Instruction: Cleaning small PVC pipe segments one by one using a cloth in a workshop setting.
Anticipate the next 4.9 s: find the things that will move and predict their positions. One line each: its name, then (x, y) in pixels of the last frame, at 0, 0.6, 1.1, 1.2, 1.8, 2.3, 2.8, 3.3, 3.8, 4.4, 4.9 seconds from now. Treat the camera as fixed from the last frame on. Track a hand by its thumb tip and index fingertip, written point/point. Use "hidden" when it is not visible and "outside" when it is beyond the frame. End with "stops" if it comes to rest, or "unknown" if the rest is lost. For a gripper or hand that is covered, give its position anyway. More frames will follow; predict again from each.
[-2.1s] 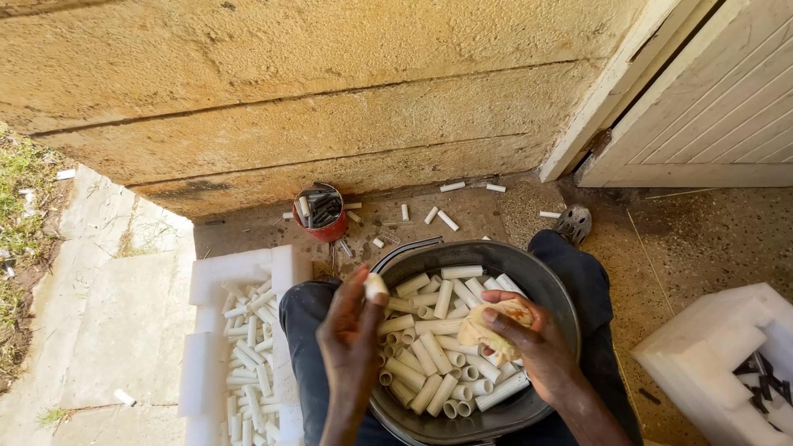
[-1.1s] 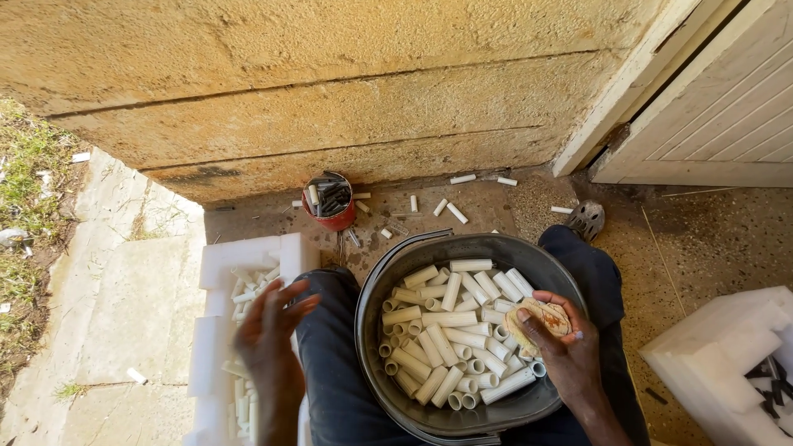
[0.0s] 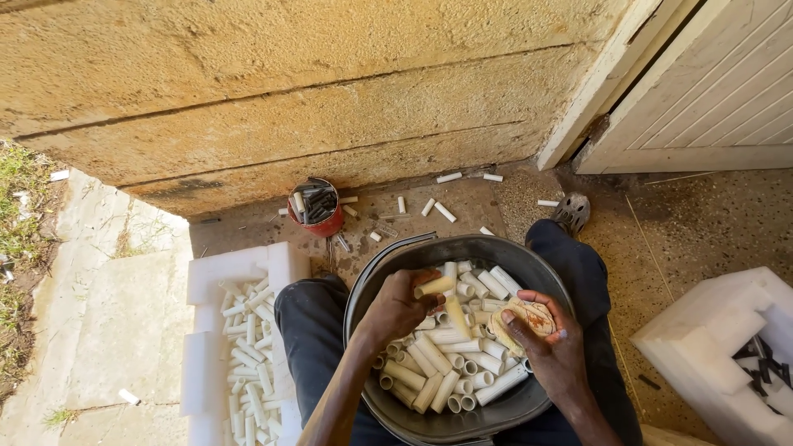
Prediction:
stained yellowish cloth: (523, 322) (521, 324) (520, 324) (520, 323) (513, 321) (475, 301) (484, 291) (474, 293) (485, 302) (474, 319) (488, 330)
short white PVC pipe segment: (435, 287) (435, 299) (421, 291) (439, 297) (440, 290) (456, 314) (466, 315) (464, 318) (472, 322) (464, 329) (472, 312)
left hand: (443, 295)/(435, 272) (441, 303)/(441, 290) (436, 297)/(421, 281) (460, 303)/(443, 290) (440, 291)/(446, 278) (447, 286)/(469, 278) (466, 318)/(469, 286) (481, 329)/(454, 333) (499, 360)/(471, 283) (479, 354)/(473, 300) (491, 350)/(462, 280)
right hand: (509, 314)/(517, 298) (508, 316)/(515, 298) (506, 316)/(514, 298) (505, 315)/(513, 299) (499, 313)/(505, 298) (464, 302)/(477, 263) (485, 269)/(480, 272) (460, 278)/(463, 273) (471, 277)/(458, 281) (454, 307)/(450, 280) (487, 298)/(471, 294)

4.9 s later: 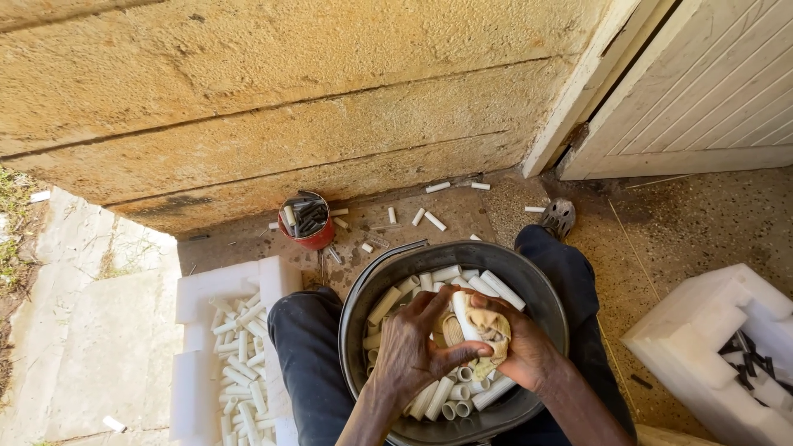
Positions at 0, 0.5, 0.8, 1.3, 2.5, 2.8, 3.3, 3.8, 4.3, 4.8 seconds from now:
stained yellowish cloth: (483, 334) (467, 322) (472, 334) (504, 343) (513, 336) (511, 333) (512, 328) (510, 326) (511, 328) (512, 332)
short white PVC pipe segment: (467, 317) (449, 316) (444, 320) (241, 362) hidden hidden hidden hidden hidden hidden
short white PVC pipe segment: hidden hidden hidden hidden hidden hidden (440, 303) (435, 295) (423, 279) (434, 295)
left hand: (488, 353)/(456, 286) (441, 355)/(453, 293) (429, 356)/(444, 302) (264, 347)/(219, 369) (424, 319)/(424, 295) (418, 332)/(422, 331) (443, 307)/(441, 288) (441, 299)/(433, 285) (428, 276)/(425, 268) (427, 280)/(423, 276)
right hand: (481, 303)/(465, 299) (438, 333)/(448, 281) (448, 331)/(451, 294) (484, 327)/(483, 316) (499, 320)/(498, 308) (498, 318)/(497, 308) (497, 315)/(495, 306) (499, 313)/(496, 304) (498, 311)/(495, 305) (498, 320)/(498, 310)

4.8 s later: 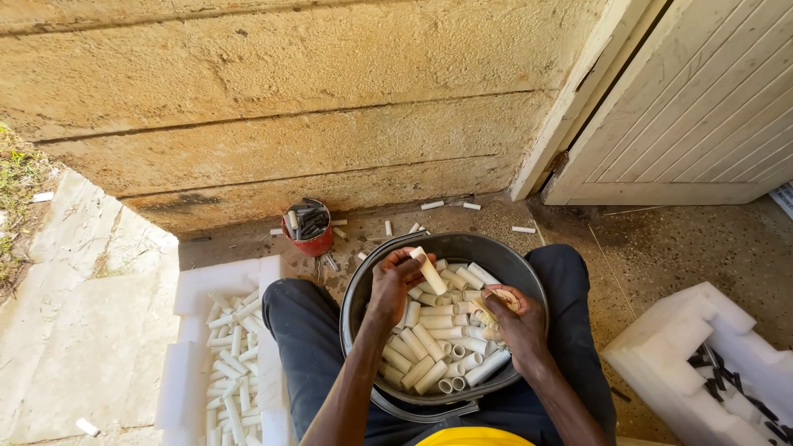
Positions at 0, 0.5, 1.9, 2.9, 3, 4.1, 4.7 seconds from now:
stained yellowish cloth: (496, 308) (492, 306) (434, 284) (482, 255) (444, 263) (470, 290) (467, 285)
short white PVC pipe segment: (429, 271) (446, 263) hidden (432, 279) (434, 278) (458, 274) (432, 275)
left hand: (423, 258)/(420, 254) (444, 255)/(446, 239) (413, 268)/(438, 269) (431, 255)/(445, 249) (428, 259)/(440, 252) (475, 281)/(440, 241) (457, 322)/(448, 233)
right hand: (484, 296)/(484, 290) (483, 299)/(481, 291) (428, 296)/(441, 279) (471, 264)/(486, 246) (439, 287)/(451, 248) (474, 269)/(455, 270) (445, 297)/(455, 280)

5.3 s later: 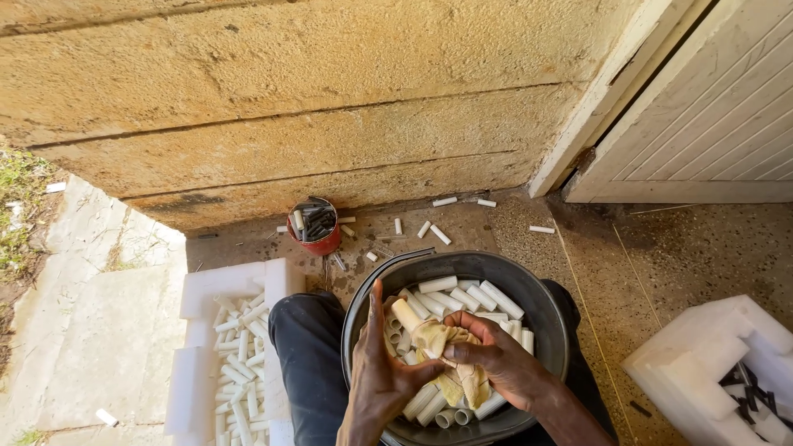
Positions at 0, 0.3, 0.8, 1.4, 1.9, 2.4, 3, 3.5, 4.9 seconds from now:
stained yellowish cloth: (452, 357) (477, 342) (516, 345) (521, 343) (523, 346) (523, 347) (520, 344) (516, 340) (450, 330)
short white PVC pipe segment: (410, 318) (236, 348) (247, 426) hidden hidden hidden hidden hidden hidden
short white PVC pipe segment: hidden hidden hidden hidden hidden (454, 326) (440, 299) (463, 302) (448, 309)
left hand: (447, 361)/(370, 282) (232, 339)/(226, 321) (211, 429)/(251, 427) (210, 342)/(221, 331) (416, 311)/(427, 299) (457, 325)/(443, 338) (445, 309)/(436, 314) (455, 301)/(458, 303) (435, 299)/(457, 287)
right hand: (449, 352)/(437, 324) (475, 347)/(477, 328) (502, 348)/(521, 336) (511, 345)/(530, 333) (514, 352)/(532, 341) (513, 353)/(530, 340) (508, 352)/(525, 340) (507, 350)/(525, 337) (447, 354)/(445, 322)

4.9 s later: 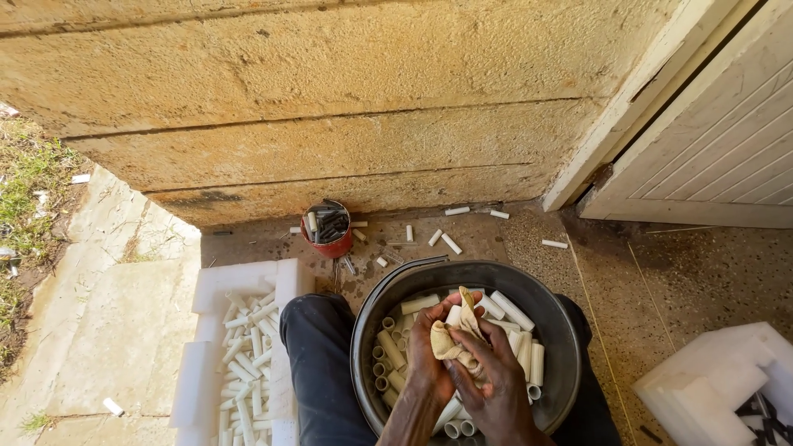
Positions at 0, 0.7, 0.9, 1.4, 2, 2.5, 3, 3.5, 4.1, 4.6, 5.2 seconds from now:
stained yellowish cloth: (456, 338) (466, 311) (468, 325) (475, 338) (473, 325) (477, 363) (514, 363) stops
short white PVC pipe segment: (455, 317) (463, 320) (465, 320) (472, 322) (440, 314) (415, 307) (295, 356) (206, 391) hidden hidden hidden
left hand: (442, 306)/(465, 296) (428, 295)/(437, 266) (436, 302)/(436, 273) (483, 340)/(464, 290) (468, 353)/(460, 297) (430, 330)/(404, 287) (272, 378)/(272, 386) (182, 391)/(200, 409) (391, 301)/(393, 293) (443, 337)/(446, 328) (483, 313)/(474, 291)
right hand: (452, 363)/(451, 330) (451, 316)/(462, 293) (451, 322)/(463, 304) (478, 309)/(466, 299) (467, 344)/(459, 326) (473, 351)/(468, 344) (506, 361)/(512, 352) (507, 356)/(515, 348) (510, 366)/(515, 348) (507, 368)/(511, 354) (503, 368)/(507, 350)

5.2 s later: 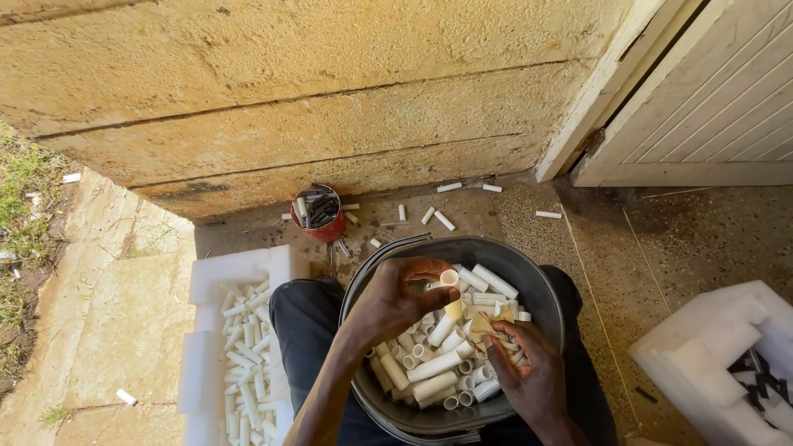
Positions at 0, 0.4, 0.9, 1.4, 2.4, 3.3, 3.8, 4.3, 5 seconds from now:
stained yellowish cloth: (496, 336) (491, 335) (476, 322) (444, 312) (460, 324) (459, 325) (449, 333) (469, 361) (492, 353)
short white PVC pipe segment: (451, 292) (432, 294) (448, 306) (446, 310) (442, 319) (439, 317) (426, 308) (413, 299) (293, 299)
left hand: (459, 290)/(453, 268) (442, 299)/(435, 280) (428, 287)/(450, 284) (418, 282)/(444, 268) (436, 286)/(450, 289) (415, 288)/(450, 284) (421, 285)/(456, 288) (424, 279)/(428, 266) (262, 292)/(270, 286)
right hand: (488, 343)/(492, 325) (490, 343)/(493, 325) (471, 321)/(479, 300) (434, 317)/(439, 291) (465, 290)/(458, 283) (462, 295)/(453, 284) (448, 313)/(430, 302) (459, 333)/(444, 335) (478, 358)/(484, 333)

